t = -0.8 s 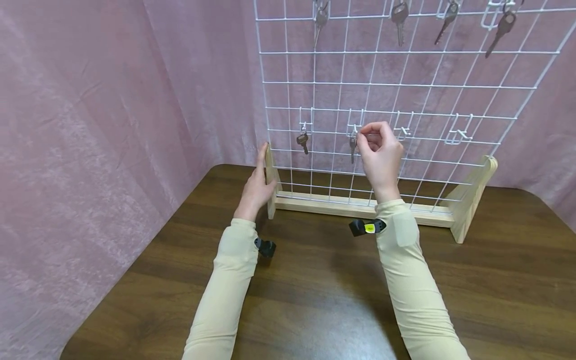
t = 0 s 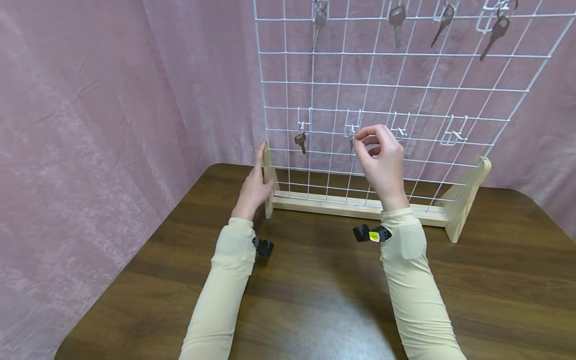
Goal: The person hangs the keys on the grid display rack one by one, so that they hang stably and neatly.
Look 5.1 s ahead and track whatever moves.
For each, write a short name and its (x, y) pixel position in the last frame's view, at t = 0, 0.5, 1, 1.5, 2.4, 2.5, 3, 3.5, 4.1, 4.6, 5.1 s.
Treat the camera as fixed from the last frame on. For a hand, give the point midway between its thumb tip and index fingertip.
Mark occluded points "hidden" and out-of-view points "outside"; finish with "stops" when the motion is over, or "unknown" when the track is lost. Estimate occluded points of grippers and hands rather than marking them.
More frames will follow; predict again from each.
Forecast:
silver key on a ring: (388, 259) (388, 259) (388, 259) (388, 259) (388, 259) (388, 259) (390, 258) (389, 258) (396, 253) (401, 249) (384, 230)
right hand: (354, 140) (366, 162) (368, 214) (377, 247) (383, 260) (383, 260) (380, 258) (385, 258) (385, 255) (382, 244) (377, 222)

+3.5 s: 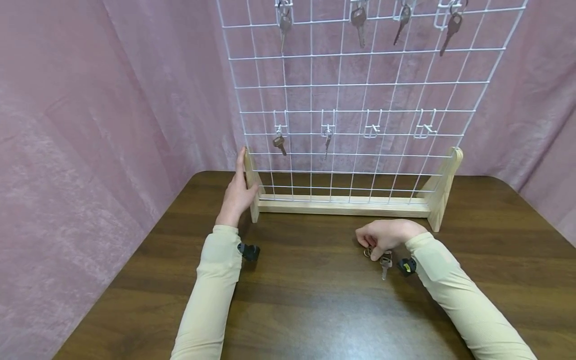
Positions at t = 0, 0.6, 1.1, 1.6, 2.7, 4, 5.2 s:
silver key on a ring: (371, 253) (377, 248) (382, 243) (364, 226) (371, 193) (377, 145) (374, 142)
right hand: (369, 253) (369, 250) (365, 240) (359, 218) (372, 181) (380, 133) (377, 130)

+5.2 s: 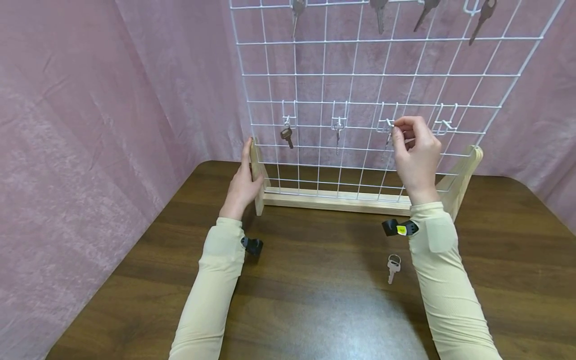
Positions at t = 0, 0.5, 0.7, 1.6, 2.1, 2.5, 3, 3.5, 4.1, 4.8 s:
right hand: (393, 125) (391, 128) (391, 128) (393, 128) (396, 128) (392, 143) (375, 200) (376, 247) (386, 259) (390, 253)

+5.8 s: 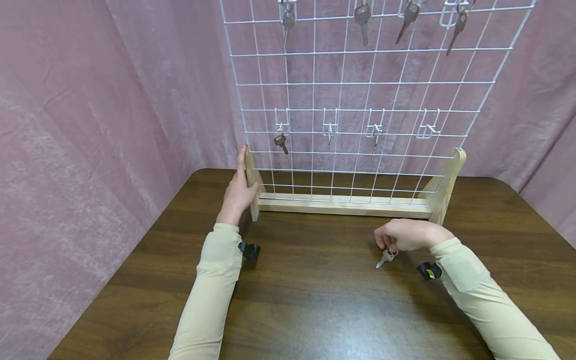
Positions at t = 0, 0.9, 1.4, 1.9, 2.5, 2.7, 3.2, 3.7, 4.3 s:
silver key on a ring: (386, 257) (398, 233) (409, 205) (419, 186) (433, 159) (434, 150) (430, 148) (429, 148) hidden
right hand: (385, 248) (396, 224) (408, 201) (417, 179) (437, 147) (439, 138) stops

